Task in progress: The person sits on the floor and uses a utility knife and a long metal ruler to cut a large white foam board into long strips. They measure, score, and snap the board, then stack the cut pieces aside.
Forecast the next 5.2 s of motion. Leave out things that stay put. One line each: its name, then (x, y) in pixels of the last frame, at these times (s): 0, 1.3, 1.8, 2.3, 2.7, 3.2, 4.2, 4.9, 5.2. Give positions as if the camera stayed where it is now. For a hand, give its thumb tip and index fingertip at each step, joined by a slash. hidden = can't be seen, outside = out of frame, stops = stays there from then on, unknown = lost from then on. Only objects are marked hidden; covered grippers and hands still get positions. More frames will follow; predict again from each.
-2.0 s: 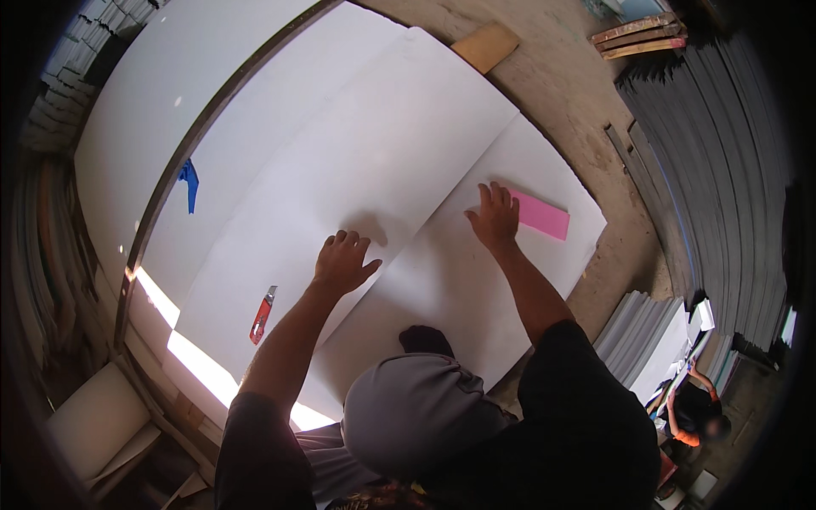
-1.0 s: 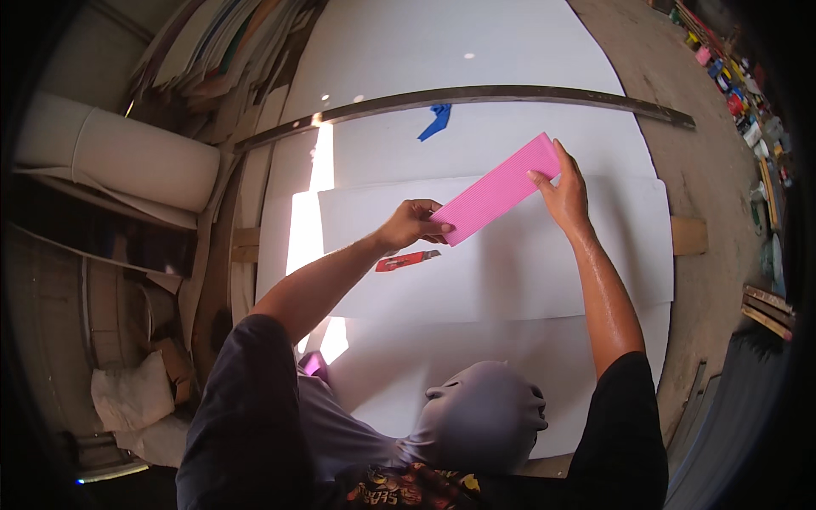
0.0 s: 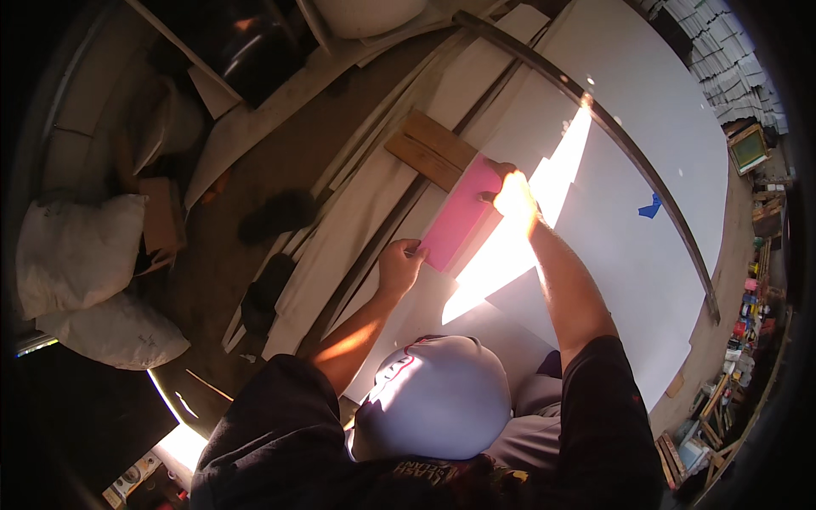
red utility knife: (599, 311) (599, 311) (599, 311) (599, 311) (592, 309) (583, 306) (551, 224) (500, 173) (500, 173)
left hand: (428, 251)/(421, 247) (406, 248)/(410, 245) (403, 248)/(409, 246) (445, 202)/(433, 206) (449, 196)/(430, 208) (442, 189)/(426, 201) (443, 203)/(425, 216) (448, 207)/(432, 220) (446, 208)/(430, 223)
right hand: (477, 200)/(486, 162) (477, 197)/(485, 163) (480, 200)/(485, 168) (478, 199)/(485, 169) (490, 219)/(497, 195) (571, 316)/(579, 301) (543, 225)/(543, 218) (497, 186)/(496, 188) (498, 187)/(495, 190)

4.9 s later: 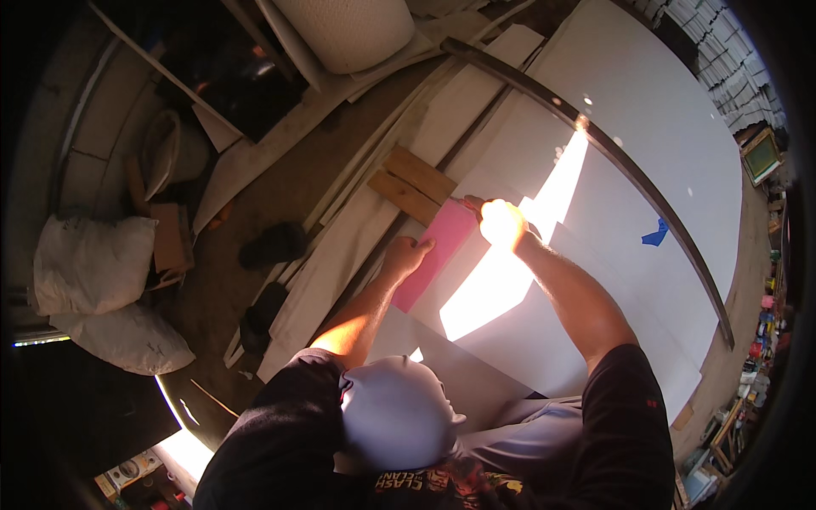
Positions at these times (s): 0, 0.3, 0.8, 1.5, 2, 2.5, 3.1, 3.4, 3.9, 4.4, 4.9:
pink rectangular foam template: (435, 255) (435, 255) (437, 256) (477, 262) (645, 397) (689, 441) (686, 444) (671, 417) (649, 404) stops
red utility knife: (482, 207) (481, 206) (482, 207) (537, 232) (732, 434) (690, 496) (679, 489) (664, 461) (646, 447) stops
left hand: (434, 241)/(420, 254) (433, 242)/(419, 256) (434, 241)/(420, 256) (466, 284)/(451, 253) (628, 359)/(619, 327) (727, 403)/(728, 383) (717, 416)/(717, 406) (699, 391)/(696, 388) (669, 382)/(668, 379) stops
right hand: (484, 218)/(485, 221) (485, 219)/(483, 222) (488, 220)/(481, 209) (511, 249)/(510, 253) (668, 416)/(659, 423) (657, 478)/(645, 476) (656, 474)/(648, 474) (642, 447)/(635, 446) (628, 434)/(620, 432) stops

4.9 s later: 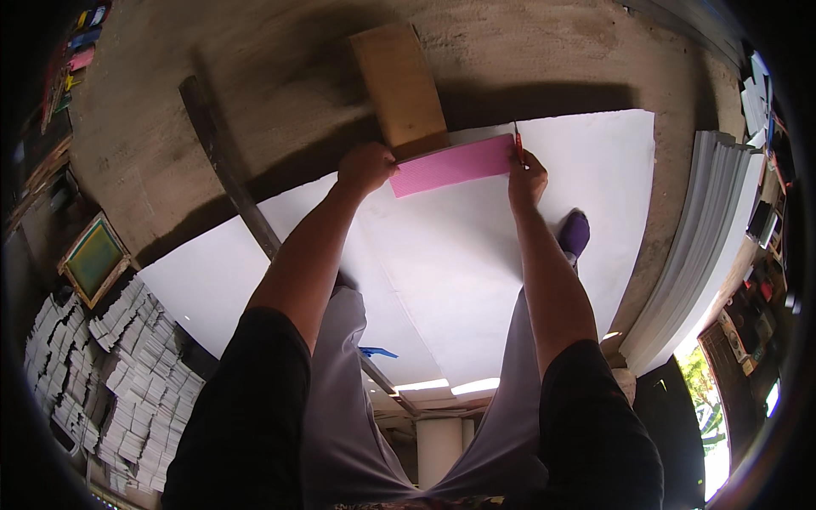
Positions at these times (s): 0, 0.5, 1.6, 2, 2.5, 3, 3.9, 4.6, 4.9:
pink rectangular foam template: (453, 166) (451, 168) (455, 165) (454, 165) (451, 164) (453, 165) (453, 165) (456, 165) (485, 174)
red utility knife: (520, 149) (455, 210) (522, 160) (523, 159) (520, 157) (401, 218) (391, 192) (449, 217) (496, 185)
left hand: (397, 171)/(391, 164) (392, 167)/(389, 150) (391, 172)/(388, 154) (391, 173)/(388, 159) (396, 172)/(390, 159) (397, 164)/(397, 146) (396, 168)/(398, 149) (397, 174)/(395, 157) (441, 213)/(428, 182)
right hand: (511, 147)/(517, 148) (448, 220)/(457, 206) (511, 158)/(514, 162) (511, 158)/(515, 161) (510, 157)/(512, 162) (398, 232)/(407, 216) (388, 201)/(395, 205) (438, 220)/(444, 225) (468, 180)/(473, 187)

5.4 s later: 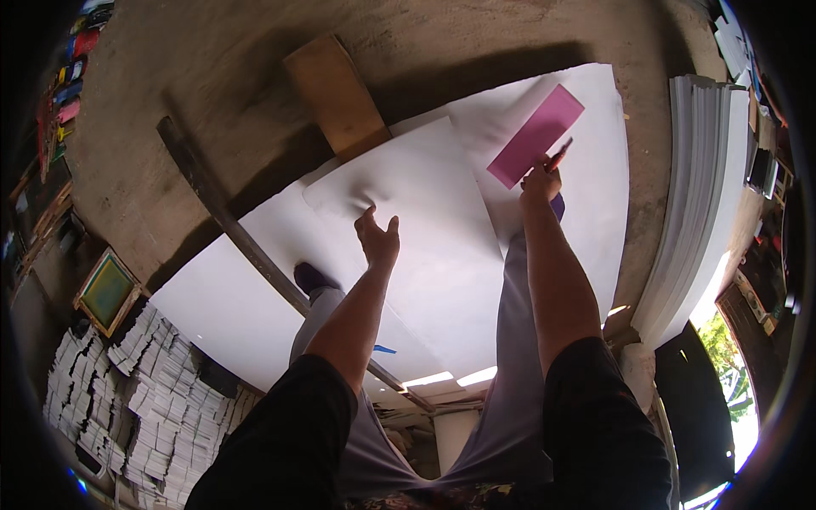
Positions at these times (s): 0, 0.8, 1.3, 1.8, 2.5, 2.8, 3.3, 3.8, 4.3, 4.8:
pink rectangular foam template: (537, 136) (549, 126) stops
red utility knife: (557, 158) (444, 294) (427, 356) (462, 419) outside hidden outside outside outside outside
long white foam sheet: (433, 261) (432, 263) (438, 314) (506, 457) outside hidden outside outside outside outside
left hand: (396, 219)/(372, 206) (364, 251)/(362, 254) (340, 307)/(340, 309) outside outside/(548, 507) outside outside outside outside outside
right hand: (541, 155)/(535, 158) (433, 294)/(436, 295) (403, 360)/(434, 353) (458, 424)/(464, 421) outside unknown

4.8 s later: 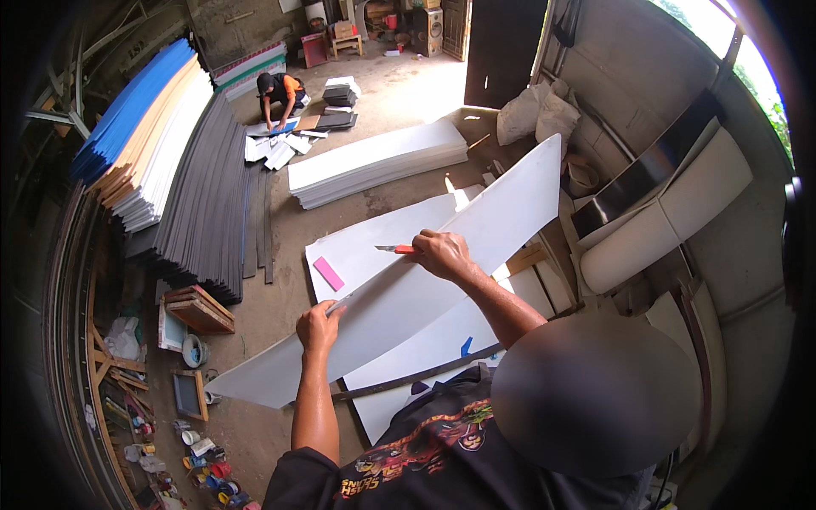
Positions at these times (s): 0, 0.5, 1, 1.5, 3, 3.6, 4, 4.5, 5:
red utility knife: (402, 249) (445, 253) (472, 235) (479, 264) (470, 301) (474, 325) (455, 328) (474, 340) (470, 313)
long white foam sheet: (402, 300) (432, 321) (456, 305) (454, 321) (433, 315) (439, 295) (437, 297) (420, 310) (420, 310)
long dark metal ruler: (421, 375) (421, 375) (421, 375) (421, 375) (421, 375) (421, 375) (444, 334) (463, 339) (441, 323)
left hand: (343, 308)/(333, 305) (371, 299)/(361, 305) (411, 262)/(400, 272) (429, 284)/(419, 293) (441, 352)/(443, 327) (430, 316)/(441, 303) (430, 325)/(441, 311) (444, 341)/(437, 339) (429, 333)/(420, 328)
right hand: (409, 255)/(420, 250) (448, 266)/(462, 263) (475, 243)/(485, 244) (480, 270)/(490, 273) (473, 304)/(472, 299) (475, 325)/(476, 319) (460, 329)/(459, 319) (479, 339)/(478, 328) (473, 315)/(472, 303)

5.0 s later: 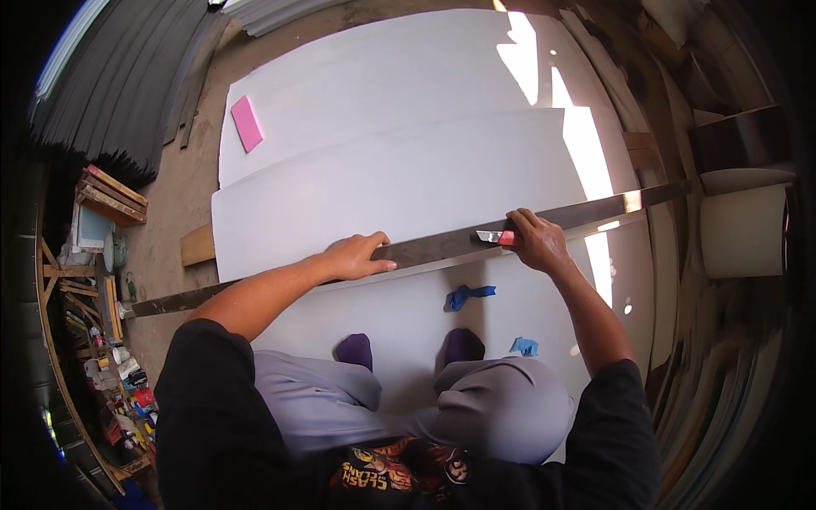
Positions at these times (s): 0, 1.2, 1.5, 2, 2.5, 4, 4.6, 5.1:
red utility knife: (502, 237) (498, 174) (497, 172) (510, 256) (514, 259) (521, 172) stops
long white foam sheet: (402, 198) (402, 198) (402, 198) (412, 209) (420, 205) (368, 217) stops
long dark metal ruler: (427, 249) (413, 182) (383, 195) (418, 182) (418, 182) (353, 208) (353, 211) (384, 201)
left hand: (395, 266)/(383, 246) (394, 206)/(393, 179) (400, 210)/(396, 181) (348, 305)/(349, 264) (332, 290)/(346, 260) (303, 234)/(296, 211) (306, 238)/(297, 214) (300, 242)/(292, 216)
right hand: (508, 243)/(512, 214) (504, 181)/(501, 158) (504, 177)/(501, 154) (512, 265)/(513, 228) (525, 256)/(516, 235) (527, 183)/(522, 164) (530, 184)/(526, 165) (524, 188)/(523, 162)

